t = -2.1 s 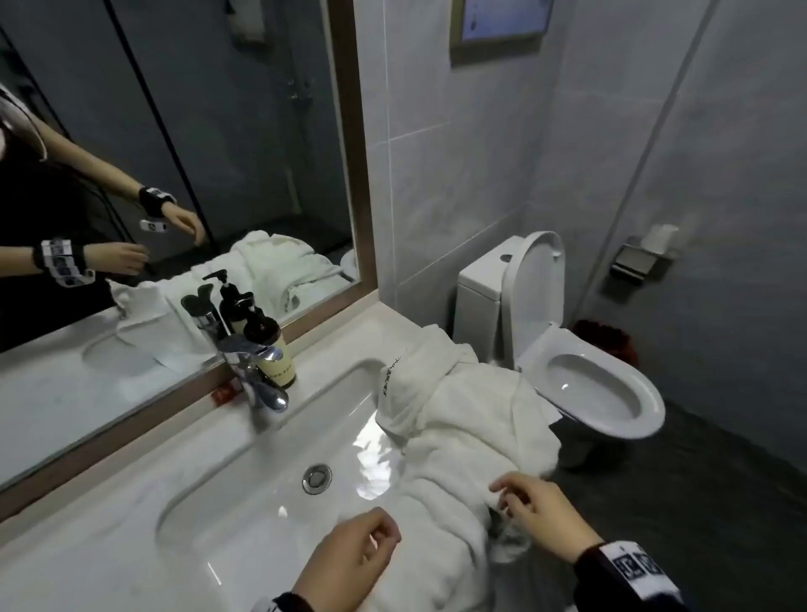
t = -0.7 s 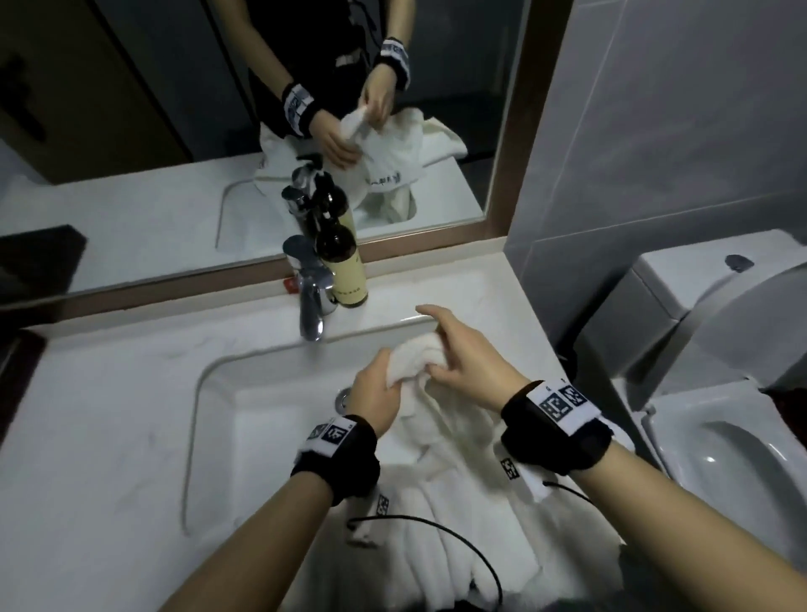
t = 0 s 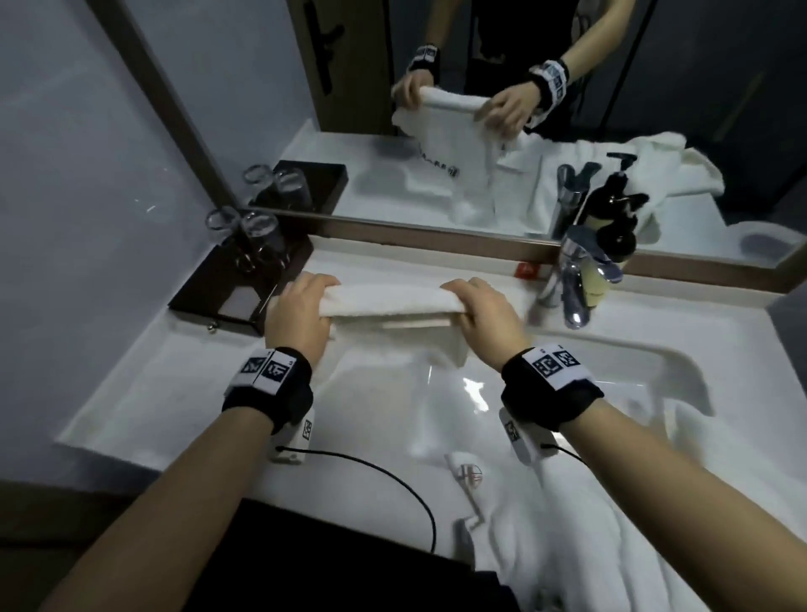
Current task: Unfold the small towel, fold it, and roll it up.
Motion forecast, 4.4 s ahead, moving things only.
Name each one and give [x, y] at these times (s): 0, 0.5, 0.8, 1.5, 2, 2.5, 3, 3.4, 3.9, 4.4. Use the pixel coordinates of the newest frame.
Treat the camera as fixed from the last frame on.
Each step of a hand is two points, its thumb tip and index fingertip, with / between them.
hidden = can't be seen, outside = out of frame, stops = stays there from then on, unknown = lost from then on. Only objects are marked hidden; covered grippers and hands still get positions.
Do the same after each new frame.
small white towel with logo: [391, 315] [301, 358] [310, 357] [314, 380] [308, 371] [327, 332] [318, 335] [319, 344] [317, 342] [308, 353]
left hand: [317, 318]/[334, 286] [274, 381]/[276, 376] [289, 388]/[294, 350] [263, 359]/[273, 345] [264, 340]/[270, 334] [307, 362]/[321, 330] [286, 389]/[274, 365] [273, 400]/[288, 385] [244, 364]/[244, 359] [264, 414]/[271, 393]
right hand: [463, 315]/[441, 290] [374, 374]/[368, 363] [382, 394]/[371, 365] [386, 366]/[369, 320] [377, 337]/[377, 332] [388, 373]/[397, 342] [393, 382]/[406, 380] [395, 413]/[400, 375] [389, 390]/[407, 392] [367, 438]/[373, 415]

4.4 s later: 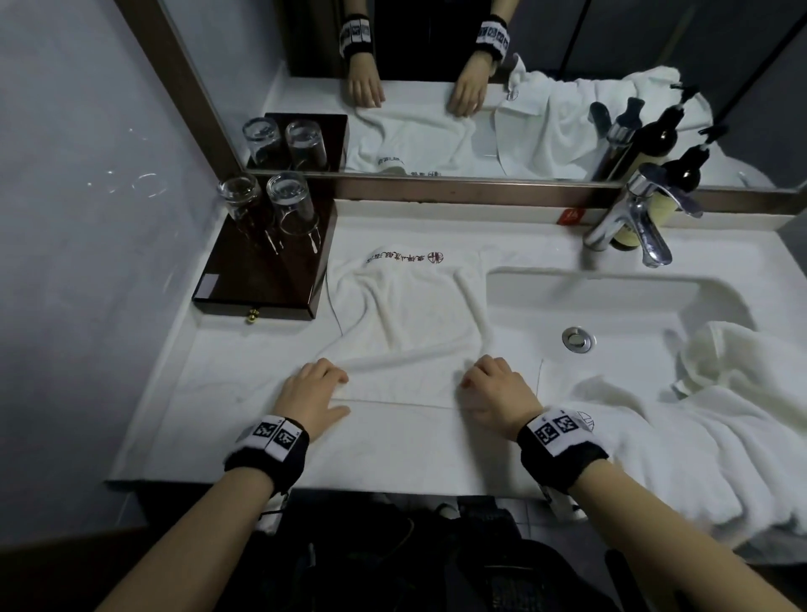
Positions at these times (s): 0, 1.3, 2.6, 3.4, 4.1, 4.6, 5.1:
small white towel with logo: [406, 328] [392, 351] [404, 356] [402, 343] [403, 370] [401, 389] [397, 385]
left hand: [347, 401]/[347, 378] [308, 426]/[311, 426] [356, 270]/[358, 272] [325, 251]/[336, 237] [316, 327]/[323, 317] [299, 411]/[309, 399] [303, 412]/[295, 393]
right hand: [471, 406]/[466, 382] [465, 422]/[469, 418] [473, 274]/[467, 266] [483, 259]/[481, 258] [494, 330]/[490, 324] [486, 422]/[482, 416] [485, 431]/[481, 424]

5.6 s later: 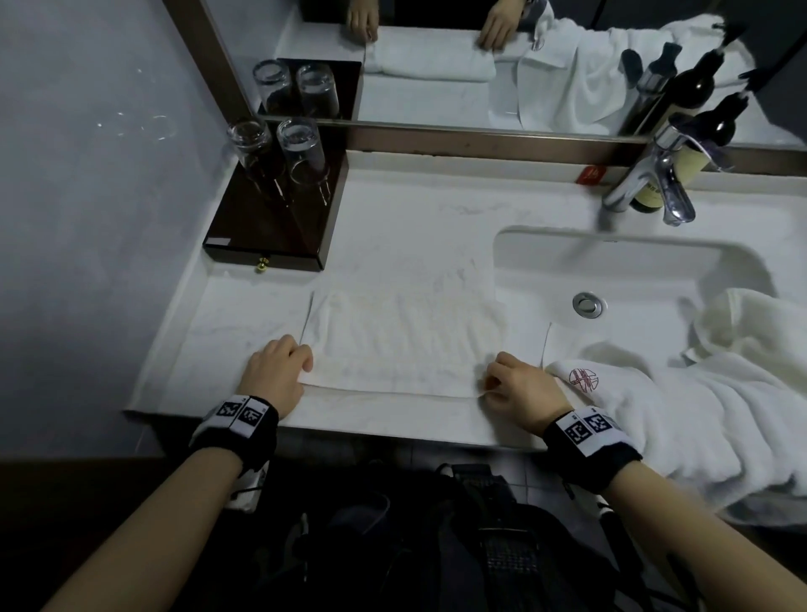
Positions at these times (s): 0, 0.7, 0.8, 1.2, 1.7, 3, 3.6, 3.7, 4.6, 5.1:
small white towel with logo: [403, 344] [401, 342] [402, 341] [402, 336] [398, 338] [397, 336] [379, 306] [373, 306] [393, 311] [406, 310]
left hand: [293, 383]/[306, 371] [300, 299]/[325, 276] [302, 299]/[328, 277] [311, 287]/[311, 281] [314, 306]/[302, 312] [334, 312]/[342, 295] [313, 331]/[305, 330] [314, 338]/[306, 334] [354, 358]/[345, 355] [382, 287]/[382, 257]
right hand: [485, 392]/[490, 387] [489, 315]/[487, 283] [486, 309]/[496, 285] [493, 297]/[501, 303] [481, 330]/[505, 326] [488, 319]/[479, 288] [440, 226]/[423, 210] [430, 217]/[415, 202] [417, 305]/[426, 252] [422, 279]/[433, 236]

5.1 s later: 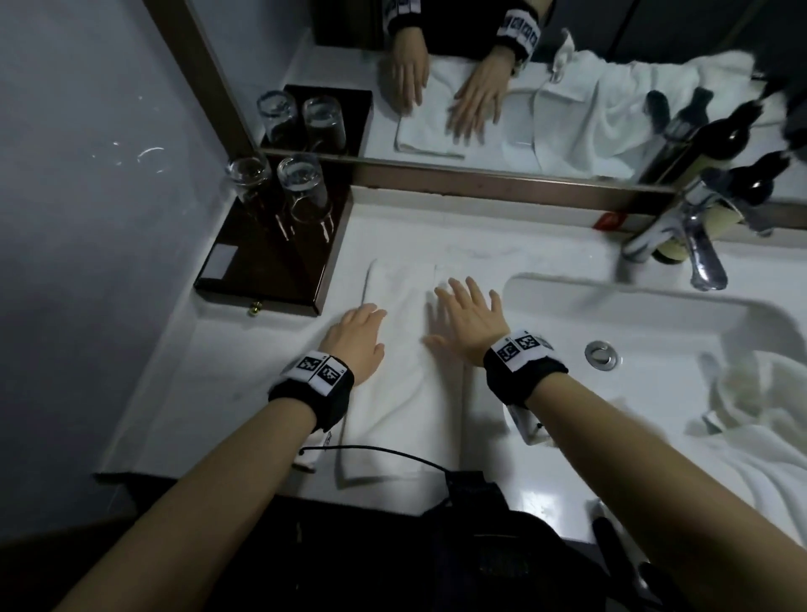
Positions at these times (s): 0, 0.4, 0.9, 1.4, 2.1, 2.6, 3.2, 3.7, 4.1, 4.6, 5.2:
small white towel with logo: [406, 366] [404, 367] [410, 356] [408, 359] [410, 365] [411, 359] [413, 357] [413, 348] [412, 341] [412, 330] [413, 321]
left hand: [381, 341]/[383, 306] [396, 353]/[403, 277] [402, 350]/[409, 300] [379, 421]/[383, 358] [350, 469]/[366, 452] [362, 431]/[361, 430] [364, 438]/[373, 430] [371, 396]/[371, 388] [383, 413]/[392, 391] [363, 369]/[390, 360] [358, 356]/[398, 343]
right hand: [425, 332]/[439, 285] [421, 346]/[424, 279] [419, 359]/[427, 306] [420, 425]/[425, 358] [448, 477]/[441, 458] [442, 438]/[445, 431] [441, 428]/[447, 412] [446, 404]/[451, 401] [451, 383]/[455, 375] [443, 376]/[435, 366] [437, 356]/[435, 355]

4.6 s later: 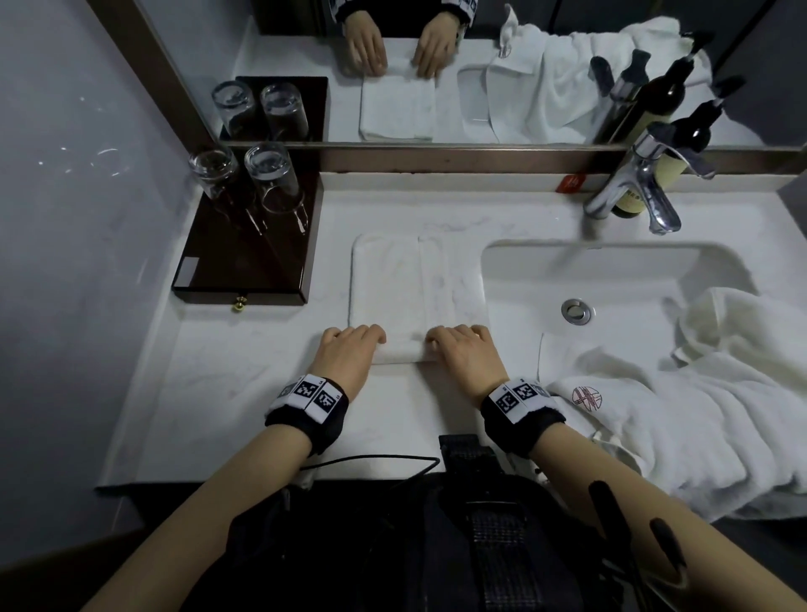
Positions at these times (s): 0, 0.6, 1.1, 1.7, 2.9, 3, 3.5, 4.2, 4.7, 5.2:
small white towel with logo: [401, 304] [401, 295] [400, 286] [401, 279] [398, 266] [399, 265] [398, 259] [399, 262] [402, 278] [402, 279]
left hand: [358, 348]/[382, 337] [352, 336]/[388, 319] [360, 327]/[384, 311] [363, 309]/[391, 291] [367, 292]/[382, 278] [366, 283]/[384, 269] [363, 290]/[379, 270] [365, 276]/[382, 255] [366, 301]/[380, 274] [360, 306]/[377, 288]
right hand: [437, 344]/[427, 336] [428, 325]/[426, 326] [426, 310]/[425, 308] [425, 327]/[432, 312] [431, 303]/[426, 281] [435, 302]/[425, 277] [436, 273]/[421, 255] [439, 274]/[426, 258] [438, 288]/[426, 272] [436, 296]/[423, 275]

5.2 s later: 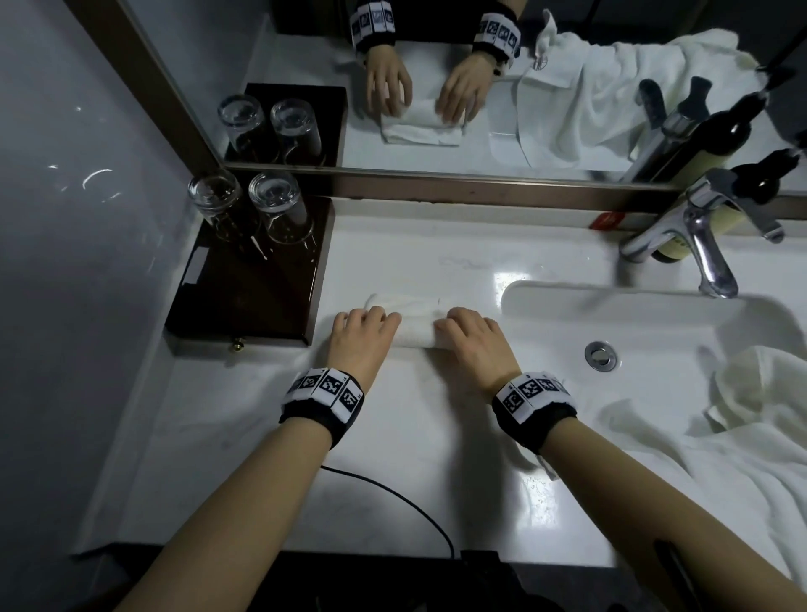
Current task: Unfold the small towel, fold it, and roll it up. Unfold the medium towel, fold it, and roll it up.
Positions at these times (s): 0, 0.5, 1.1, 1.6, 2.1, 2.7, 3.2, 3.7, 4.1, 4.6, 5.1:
small white towel with logo: [415, 327] [419, 342] [417, 339] [419, 343] [403, 249] [383, 207] [384, 226] [375, 210] [375, 207] [381, 207] [382, 216]
left hand: [367, 354]/[387, 335] [378, 349]/[393, 331] [377, 339]/[396, 315] [374, 351]/[392, 327] [362, 256]/[377, 250] [361, 226]/[368, 231] [375, 247]/[380, 245] [387, 264]/[382, 234] [392, 264]/[377, 236] [378, 265]/[368, 244] [418, 326]/[426, 315]
right hand: [452, 348]/[439, 322] [446, 350]/[446, 323] [448, 340]/[444, 329] [451, 347]/[442, 326] [444, 274]/[437, 248] [420, 233]/[416, 211] [422, 237]/[420, 233] [420, 246]/[416, 240] [419, 238]/[412, 225] [433, 253]/[417, 243] [527, 337]/[513, 327]

